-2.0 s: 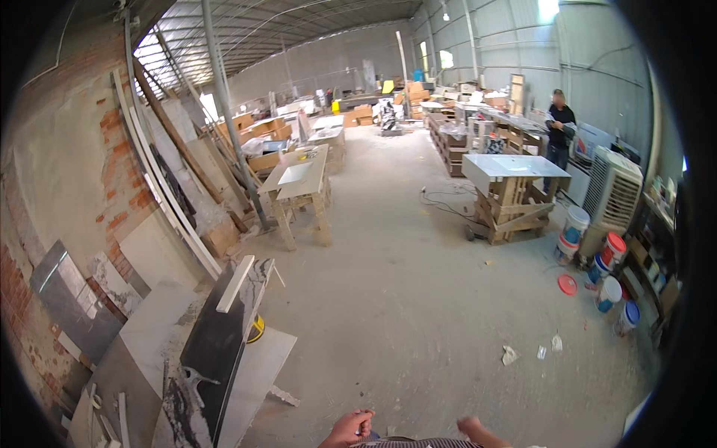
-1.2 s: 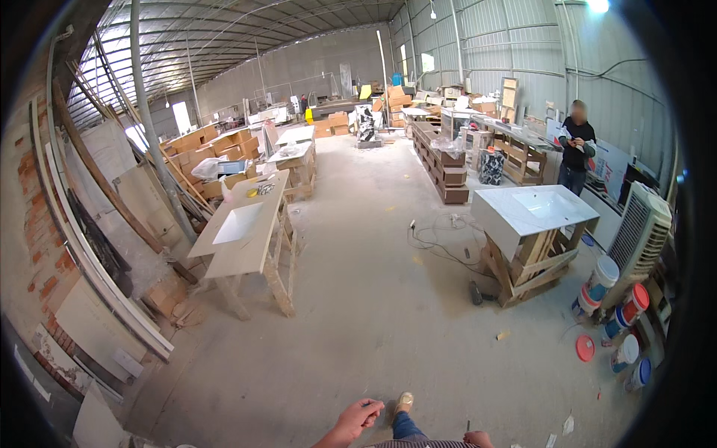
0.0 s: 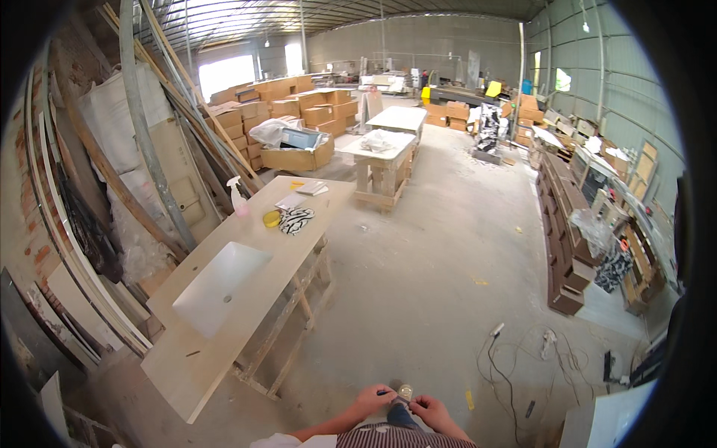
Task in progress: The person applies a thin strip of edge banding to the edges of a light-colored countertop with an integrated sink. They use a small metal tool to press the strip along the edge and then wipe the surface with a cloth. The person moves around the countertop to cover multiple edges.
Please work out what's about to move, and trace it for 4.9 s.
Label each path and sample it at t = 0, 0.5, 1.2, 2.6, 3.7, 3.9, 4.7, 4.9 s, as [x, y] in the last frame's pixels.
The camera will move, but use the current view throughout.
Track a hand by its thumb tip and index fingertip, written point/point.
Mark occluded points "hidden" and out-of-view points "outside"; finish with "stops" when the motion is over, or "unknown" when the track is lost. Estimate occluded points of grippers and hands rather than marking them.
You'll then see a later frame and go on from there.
thin metal blade: [401, 398] [401, 304] [393, 214] [321, 207] [288, 188] [279, 190] stops
white rectangular tile: [310, 188] [310, 188] [310, 188] [308, 206] [297, 191] stops
left hand: [397, 394]/[395, 396] [394, 305]/[392, 308] [389, 214]/[387, 217] [327, 207]/[327, 209] [286, 189]/[286, 191] [279, 188]/[277, 189] stops
right hand: [411, 405]/[410, 406] [415, 291]/[414, 291] [369, 192]/[365, 200] [310, 207]/[301, 207] [288, 185]/[288, 188] [280, 189]/[280, 192] stops

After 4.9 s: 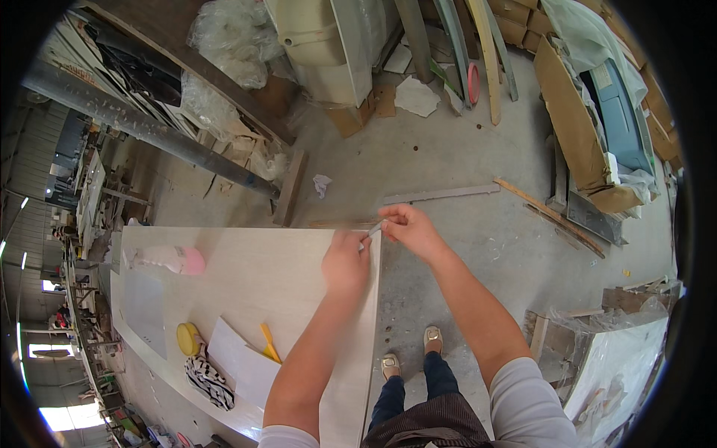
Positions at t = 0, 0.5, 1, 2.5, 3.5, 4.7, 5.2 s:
thin metal blade: [374, 230] [373, 229] [375, 229] [376, 231] [377, 248] [375, 313] [371, 342]
left hand: [366, 241]/[364, 242] [365, 236]/[362, 236] [368, 236]/[364, 237] [366, 234]/[362, 234] [367, 250]/[363, 252] [364, 315]/[361, 317] [361, 343]/[357, 346]
right hand: [383, 224]/[379, 218] [381, 220]/[382, 222] [381, 222]/[385, 224] [384, 224]/[387, 226] [385, 246]/[386, 249] [383, 311]/[383, 311] [380, 343]/[380, 341]

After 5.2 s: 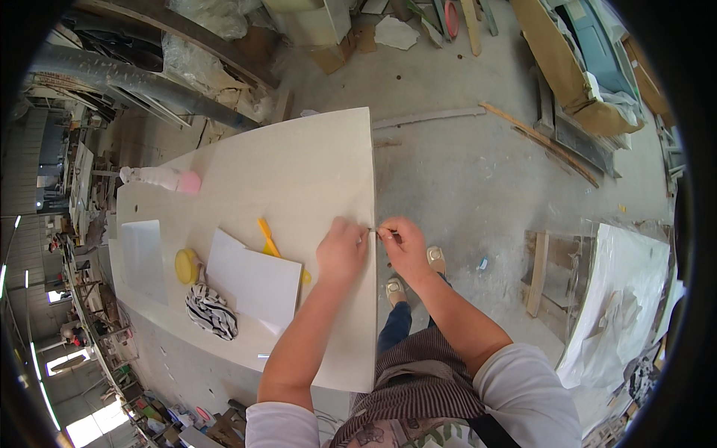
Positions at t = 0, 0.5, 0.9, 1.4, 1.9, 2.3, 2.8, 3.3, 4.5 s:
thin metal blade: [373, 231] [374, 262] [375, 285] [375, 322] [374, 354] [373, 371] [373, 371] [374, 371] [343, 371]
left hand: [363, 232]/[360, 235] [364, 266]/[362, 269] [365, 290]/[364, 292] [365, 326]/[364, 330] [367, 357]/[364, 358] [364, 376]/[363, 376] [362, 374]/[364, 373] [363, 373]/[368, 371] [330, 368]/[335, 369]
right hand: [383, 232]/[382, 230] [385, 265]/[384, 263] [386, 288]/[385, 286] [386, 323]/[384, 321] [386, 356]/[383, 354] [382, 374]/[382, 371] [382, 370]/[385, 367] [380, 372]/[383, 374] [344, 372]/[350, 372]

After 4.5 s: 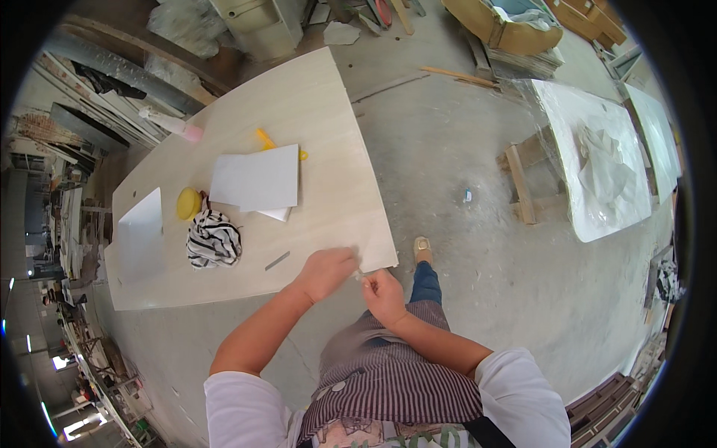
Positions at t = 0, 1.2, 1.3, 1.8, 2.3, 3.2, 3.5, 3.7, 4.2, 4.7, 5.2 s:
thin metal blade: [361, 277] hidden hidden hidden hidden [314, 243] [332, 223] [330, 195] [334, 73] [321, 70] [321, 68]
thin metal blade: [277, 261] [277, 261] [277, 261] [279, 272] [295, 254] [324, 220] [340, 207] [344, 171] hidden hidden hidden
left hand: [346, 271]/[351, 267] [323, 279]/[321, 267] [288, 267]/[283, 254] [284, 295]/[276, 281] [272, 295]/[269, 293] [324, 235]/[320, 237] [342, 211]/[339, 214] [340, 185]/[336, 187] [327, 75]/[323, 77] [318, 63]/[314, 67] [317, 61]/[310, 66]
right hand: [363, 282]/[369, 284] [453, 233]/[454, 234] [425, 239]/[427, 237] [380, 220]/[391, 194] [447, 207]/[443, 209] [349, 168]/[364, 159] [320, 108]/[335, 107] [317, 57]/[337, 59] [348, 71]/[344, 65] [328, 75]/[328, 74] [326, 73]/[327, 72]

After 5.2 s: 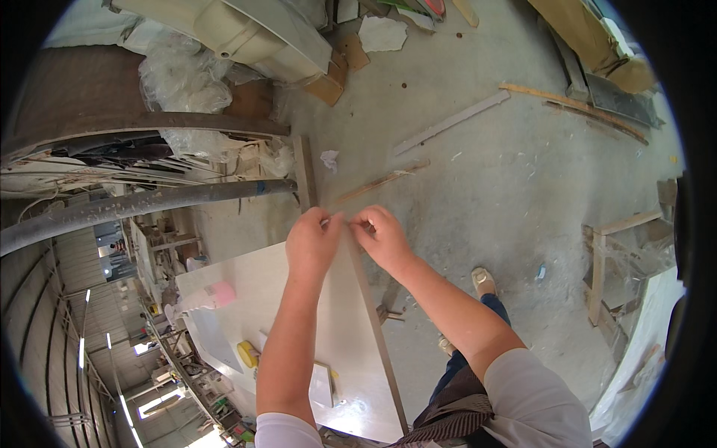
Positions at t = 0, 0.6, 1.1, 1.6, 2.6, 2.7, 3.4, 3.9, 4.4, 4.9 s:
thin metal blade: [346, 222] [344, 221] [345, 237] [346, 239] [361, 294] [362, 295] [378, 346] [383, 363] [391, 381] [397, 400]
left hand: [336, 217]/[328, 221] [335, 217]/[331, 220] [337, 237]/[334, 238] [337, 243]/[335, 244] [354, 302]/[353, 303] [354, 304]/[353, 305] [370, 355]/[370, 356] [378, 371]/[377, 374] [384, 388]/[384, 392] [390, 408]/[390, 411]
right hand: [355, 227]/[356, 222] [354, 225]/[355, 223] [356, 236]/[358, 236] [356, 239]/[357, 238] [373, 294]/[371, 290] [373, 296]/[372, 292] [386, 344]/[385, 341] [391, 361]/[389, 357] [397, 379]/[396, 375] [402, 397]/[401, 395]

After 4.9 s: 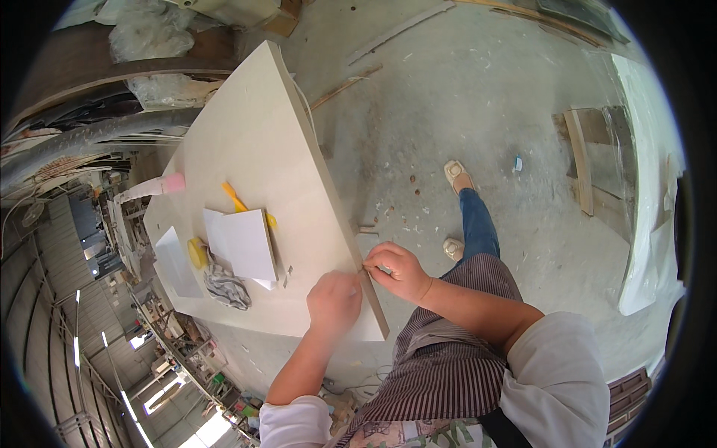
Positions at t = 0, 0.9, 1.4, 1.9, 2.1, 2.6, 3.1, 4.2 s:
thin metal blade: [363, 270] [386, 324] [385, 327] [393, 331] [389, 329] stops
thin pale edge strip: [305, 105] [406, 302] [397, 300] [396, 302] [394, 293] [394, 286] stops
left hand: [355, 281]/[355, 283] [376, 333]/[377, 337] [379, 343]/[380, 340] [388, 345]/[390, 343] [386, 343]/[388, 342] [388, 339]/[390, 338] stops
right hand: [371, 270]/[368, 263] [391, 320]/[389, 315] [392, 320]/[388, 317] [401, 320]/[397, 321] [399, 316]/[394, 318] stops

